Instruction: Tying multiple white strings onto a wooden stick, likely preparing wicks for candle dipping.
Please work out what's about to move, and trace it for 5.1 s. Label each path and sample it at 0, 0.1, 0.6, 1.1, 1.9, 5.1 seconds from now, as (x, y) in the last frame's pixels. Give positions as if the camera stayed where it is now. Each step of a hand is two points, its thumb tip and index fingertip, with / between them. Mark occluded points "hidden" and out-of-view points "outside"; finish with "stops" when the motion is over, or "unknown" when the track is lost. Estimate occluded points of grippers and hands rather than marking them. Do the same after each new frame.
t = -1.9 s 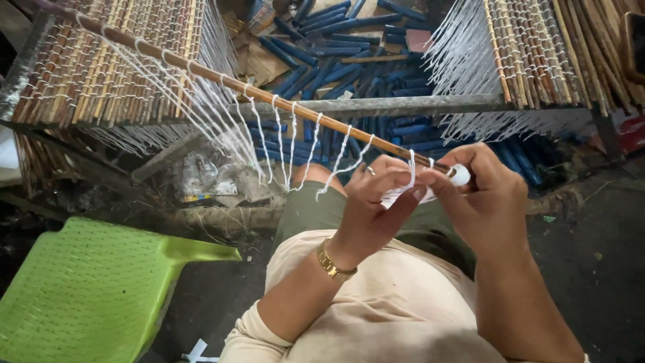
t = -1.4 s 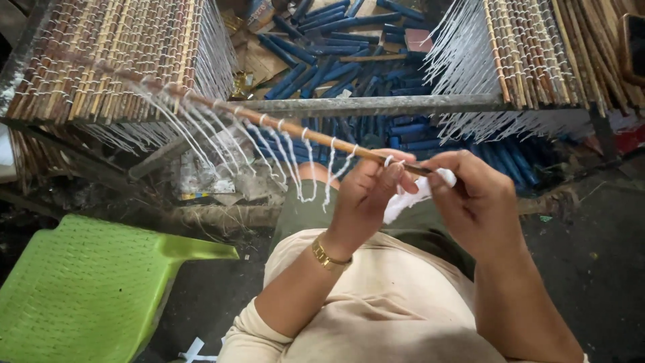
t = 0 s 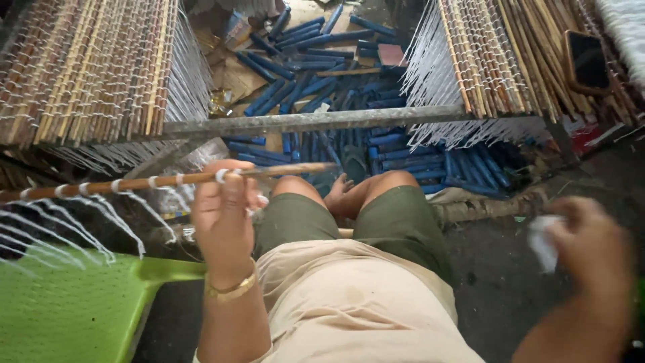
brown wooden stick with white strings tied along it: (141, 184) (152, 180) (221, 161) (196, 133) (194, 134) hidden
bundle of white strings: (543, 242) (481, 247) (416, 246) stops
left hand: (232, 176)/(246, 171) (256, 177)/(270, 172) (345, 186)/(356, 182) (386, 194)/(389, 179) (375, 198)/(381, 191) unknown
right hand: (556, 233)/(554, 210) (473, 228)/(464, 211) (449, 197)/(422, 184) (407, 184)/(404, 172) (398, 177)/(410, 182) unknown

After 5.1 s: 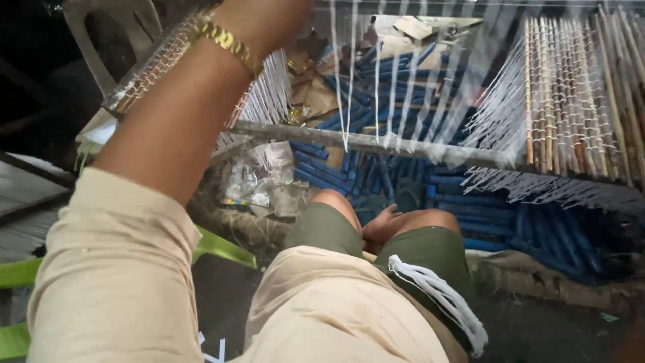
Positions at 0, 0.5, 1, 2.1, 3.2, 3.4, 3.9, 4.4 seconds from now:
brown wooden stick with white strings tied along it: hidden (283, 45) (274, 66) hidden hidden (254, 87) stops
bundle of white strings: (440, 296) (440, 296) (440, 296) (440, 296) (450, 272) (442, 258) (401, 183) (385, 202)
pale wooden stick: hidden hidden hidden hidden hidden hidden (637, 183) (470, 272)

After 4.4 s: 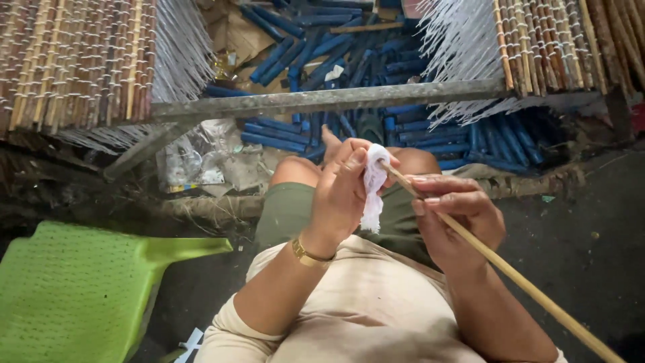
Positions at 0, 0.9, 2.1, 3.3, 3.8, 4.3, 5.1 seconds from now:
bundle of white strings: (374, 186) (402, 185) (372, 220) (393, 187) (397, 193) (398, 194) (395, 199)
pale wooden stick: (499, 262) (513, 223) (415, 194) (358, 160) (347, 153) (356, 143) (347, 155)
left hand: (362, 148)/(376, 153) (400, 183)/(396, 161) (348, 193)/(384, 191) (388, 193)/(395, 186) (381, 191)/(382, 190) (384, 203)/(388, 189) (382, 193)/(386, 189)
right hand: (403, 200)/(427, 210) (422, 188)/(435, 182) (458, 208)/(445, 190) (400, 181)/(423, 173) (403, 183)/(420, 184) (420, 180)/(424, 177) (398, 186)/(419, 185)

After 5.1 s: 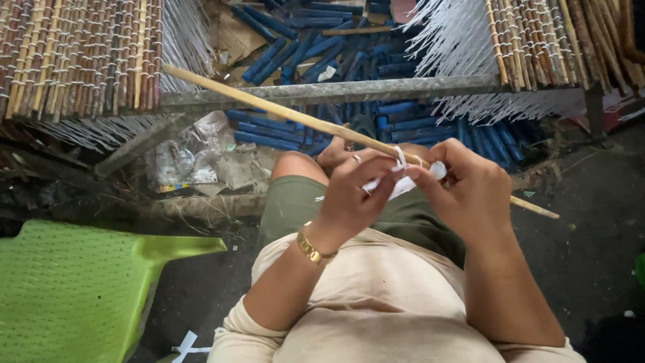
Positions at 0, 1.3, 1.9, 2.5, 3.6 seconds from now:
bundle of white strings: (408, 182) (409, 186) (411, 180) (444, 167) (462, 164)
pale wooden stick: (363, 139) (375, 144) (389, 142) (429, 121) (391, 98)
left hand: (401, 172)/(405, 168) (399, 176)/(398, 175) (343, 143)/(357, 151) (342, 134)/(344, 107) (278, 107)/(287, 108)
right hand: (413, 168)/(432, 166) (424, 156)/(431, 164) (443, 163)/(427, 144) (480, 142)/(458, 124) (488, 131)/(489, 124)

